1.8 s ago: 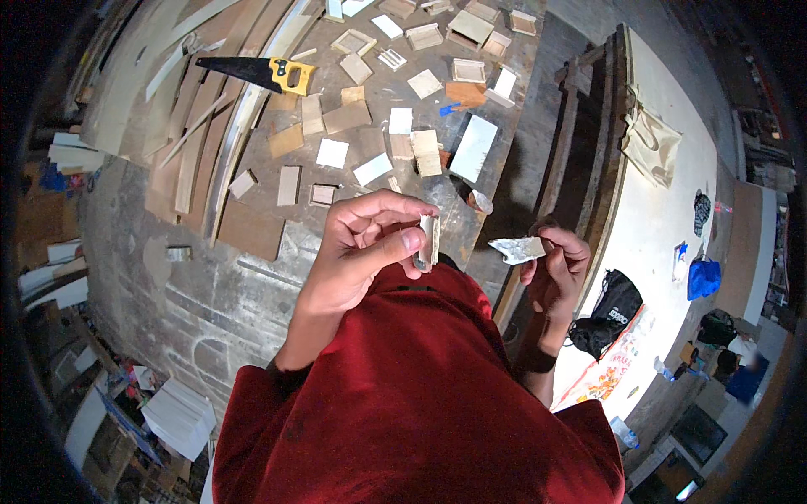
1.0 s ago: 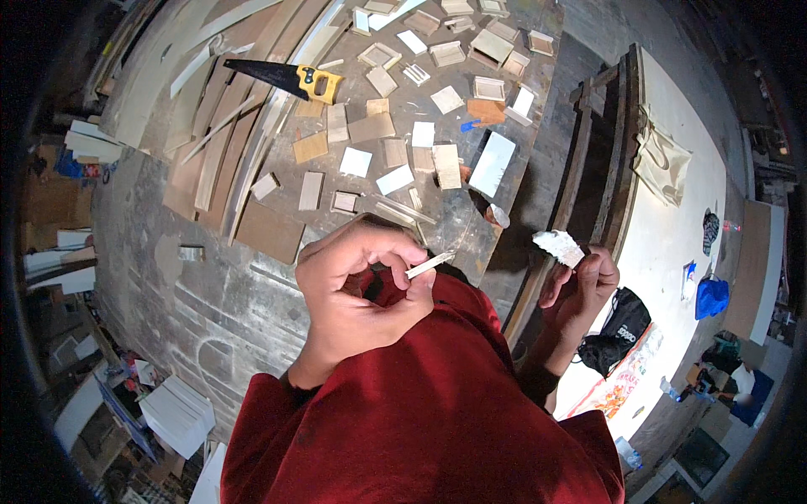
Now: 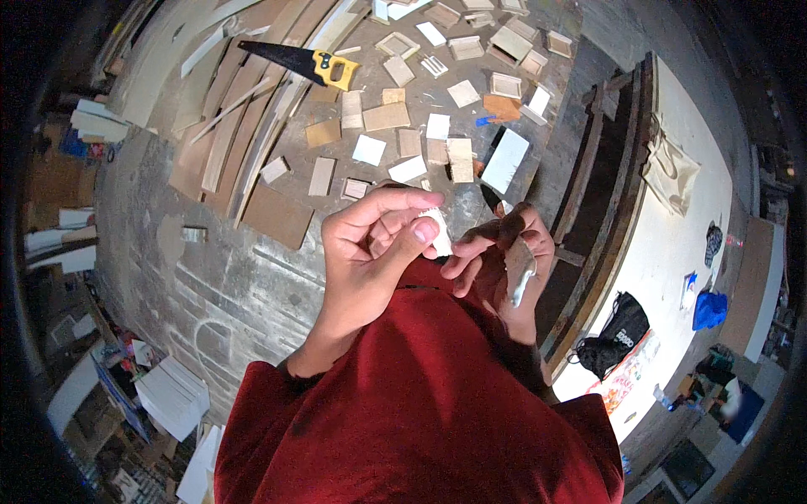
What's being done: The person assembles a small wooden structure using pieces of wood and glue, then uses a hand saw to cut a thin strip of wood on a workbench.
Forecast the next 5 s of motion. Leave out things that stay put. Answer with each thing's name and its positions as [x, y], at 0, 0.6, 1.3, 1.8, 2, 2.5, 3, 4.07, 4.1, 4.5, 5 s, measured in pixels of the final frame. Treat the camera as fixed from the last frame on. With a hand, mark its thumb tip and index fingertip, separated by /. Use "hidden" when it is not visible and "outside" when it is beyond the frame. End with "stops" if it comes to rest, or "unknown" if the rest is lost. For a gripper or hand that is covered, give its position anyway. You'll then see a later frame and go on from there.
small square wood piece: [436, 233] [445, 225] [424, 231] [431, 250] [435, 247] [448, 255] [452, 253] [458, 248] [458, 249] [464, 248] [466, 244]
glue-coated wooden spreader stick: [520, 270] [483, 265] [524, 231] [521, 256] [517, 247] [508, 244] [512, 240] [526, 250] [524, 246] [524, 241] [525, 248]
left hand: [428, 227]/[432, 200] [442, 237]/[451, 198] [408, 233]/[419, 194] [410, 243]/[413, 217] [413, 243]/[416, 214] [433, 253]/[433, 225] [436, 245]/[439, 220] [439, 245]/[446, 216] [440, 246]/[447, 217] [443, 242]/[452, 216] [444, 239]/[453, 213]
right hand: [532, 229]/[500, 235] [517, 237]/[500, 232] [577, 242]/[558, 216] [583, 261]/[567, 244] [577, 251]/[561, 233] [564, 237]/[544, 237] [568, 231]/[546, 238] [557, 263]/[561, 247] [558, 261]/[562, 244] [558, 255]/[559, 237] [563, 272]/[570, 243]

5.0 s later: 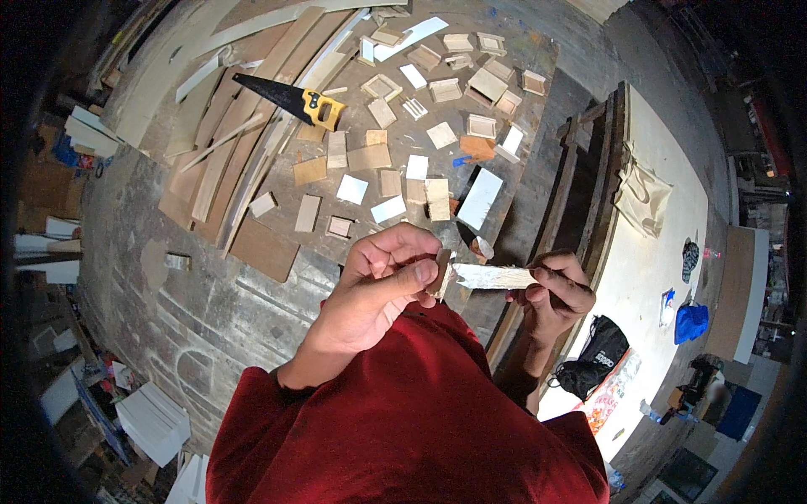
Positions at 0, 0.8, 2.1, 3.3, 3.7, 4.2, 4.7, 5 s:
glue-coated wooden spreader stick: [493, 276] [497, 265] [482, 276] [484, 281] [485, 283] [489, 291] [496, 299] [500, 280]
left hand: [424, 269]/[431, 248] [434, 274]/[432, 254] [429, 272]/[432, 248] [426, 260]/[418, 232] [429, 262]/[423, 233] [433, 261]/[428, 231] [428, 268]/[430, 236] [425, 275]/[429, 250]
right hand: [527, 295]/[532, 270] [525, 283]/[538, 266] [529, 266]/[516, 280] [516, 294]/[514, 276] [521, 288]/[520, 275] [521, 293]/[522, 282] [534, 303]/[524, 279] [548, 282]/[531, 269]

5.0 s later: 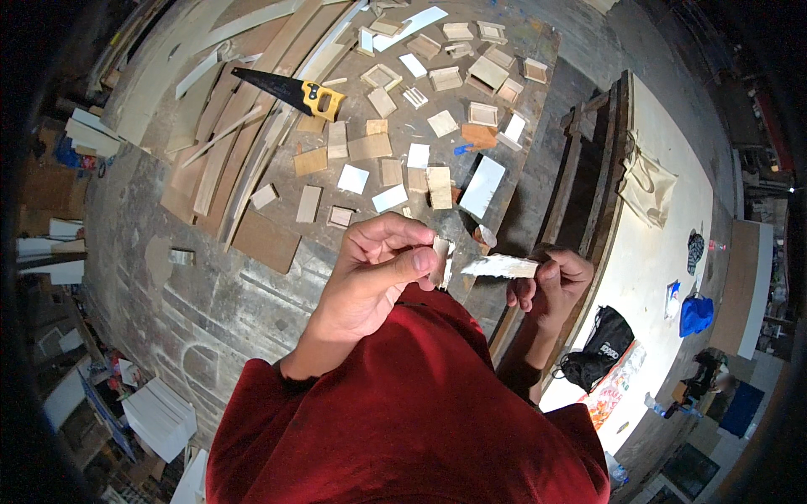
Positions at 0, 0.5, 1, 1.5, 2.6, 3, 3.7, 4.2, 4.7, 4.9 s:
small square wood piece: [443, 262] [437, 258] [437, 260] [433, 254] [437, 246] [434, 248] [443, 271] [447, 258] [449, 248] [449, 248]
glue-coated wooden spreader stick: [501, 266] [485, 267] [480, 267] [487, 267] [485, 261] [500, 272] [499, 298] [487, 278] [494, 270] [491, 266]
left hand: [421, 260]/[425, 234] [418, 258]/[420, 234] [425, 264]/[425, 249] [417, 252]/[416, 238] [424, 250]/[420, 227] [422, 243]/[424, 205] [429, 266]/[442, 239] [433, 256]/[437, 231] [435, 242]/[435, 219] [435, 242]/[435, 220]
right hand: [550, 268]/[533, 255] [531, 257]/[517, 273] [514, 248]/[512, 272] [517, 248]/[511, 270] [537, 260]/[530, 256] [542, 279]/[534, 252] [559, 291]/[536, 271] [532, 264]/[521, 280] [540, 260]/[525, 274] [539, 253]/[525, 268]

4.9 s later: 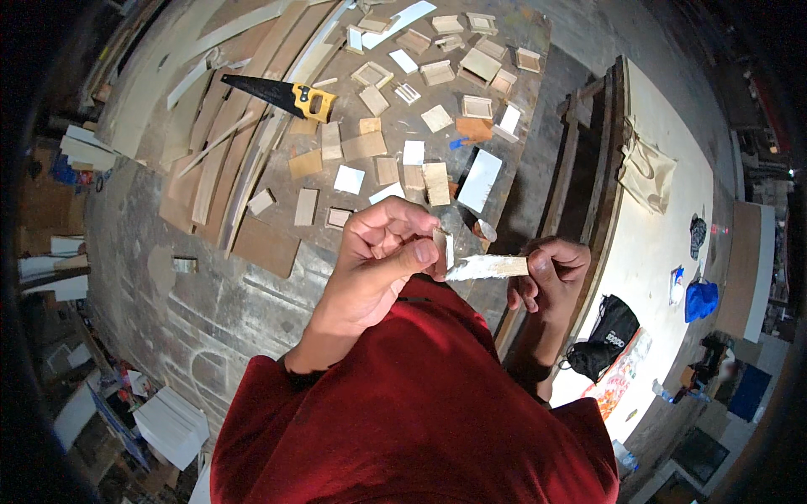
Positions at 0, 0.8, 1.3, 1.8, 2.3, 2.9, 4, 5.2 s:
small square wood piece: [443, 253] [449, 257] [447, 264] [400, 250] [323, 254] [305, 255] [403, 306] [318, 273]
glue-coated wooden spreader stick: [488, 266] [504, 254] [488, 271] [483, 270] [390, 268] [365, 282] [482, 321] [401, 249]
left hand: [428, 248]/[427, 224] [432, 253]/[436, 231] [429, 263]/[433, 242] [385, 250]/[387, 226] [314, 249]/[318, 228] [294, 247]/[298, 236] [382, 307]/[388, 270] [296, 268]/[313, 241]
right hand: [537, 252]/[524, 267] [548, 245]/[534, 260] [533, 261]/[521, 270] [521, 264]/[510, 275] [439, 262]/[432, 275] [407, 269]/[403, 294] [520, 347]/[538, 309] [446, 250]/[449, 232]

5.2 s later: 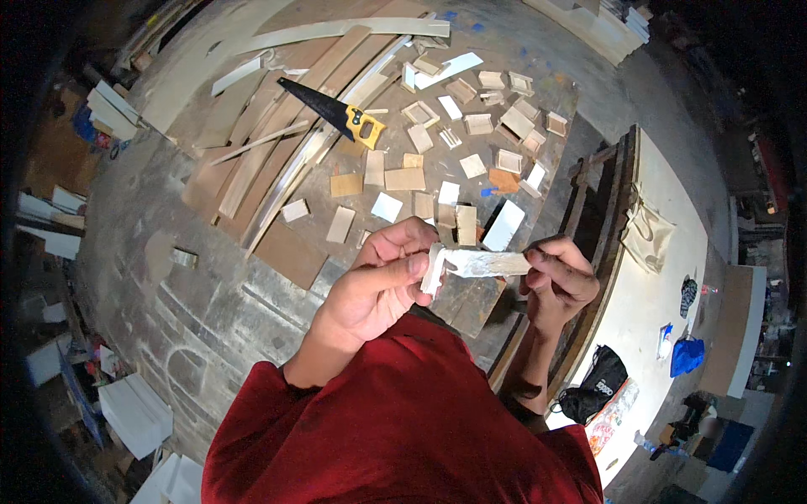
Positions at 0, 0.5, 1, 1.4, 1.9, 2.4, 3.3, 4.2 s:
small square wood piece: [434, 268] [353, 187] [344, 171] [354, 166] [345, 161] [338, 159] [395, 196] [311, 219]
glue-coated wooden spreader stick: [487, 263] [386, 191] [371, 176] [391, 195] [366, 189] [359, 185] [423, 225] [510, 275]
left hand: [415, 261]/[433, 241] [333, 196]/[352, 171] [332, 169]/[353, 148] [345, 159]/[354, 143] [336, 156]/[348, 141] [331, 153]/[343, 139] [389, 194]/[395, 175] [305, 216]/[302, 205]
right hand: [524, 268]/[528, 254] [436, 211]/[446, 197] [409, 209]/[422, 192] [450, 209]/[439, 230] [422, 193]/[412, 220] [420, 189]/[413, 213] [477, 215]/[477, 242] [522, 298]/[524, 294]

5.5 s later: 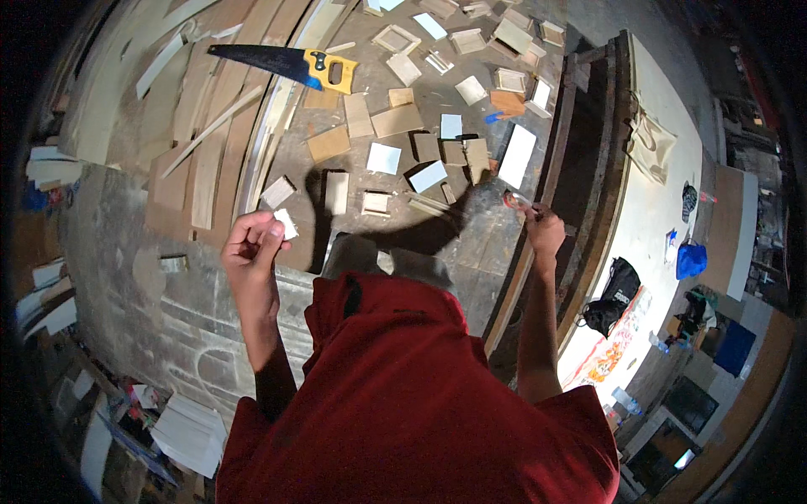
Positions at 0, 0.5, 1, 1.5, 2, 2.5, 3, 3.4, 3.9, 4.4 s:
small square wood piece: [285, 224] [319, 222] [368, 198] [375, 197] [375, 196] [377, 197] [378, 198] [375, 199] [376, 198] [370, 201]
left hand: [277, 227]/[270, 215] [316, 223]/[307, 210] [376, 202]/[369, 194] [381, 202]/[370, 192] [381, 201]/[369, 191] [382, 203]/[369, 193] [380, 204]/[368, 193] [379, 204]/[368, 194] [377, 203]/[368, 192] [371, 201]/[361, 192]
right hand: [529, 208]/[536, 208] [422, 218]/[427, 210] [414, 216]/[418, 215] [421, 225]/[423, 226] [421, 227]/[423, 227] [421, 227]/[424, 227] [425, 222]/[425, 224] [426, 220]/[426, 222] [423, 223]/[425, 224] [415, 219]/[419, 219]

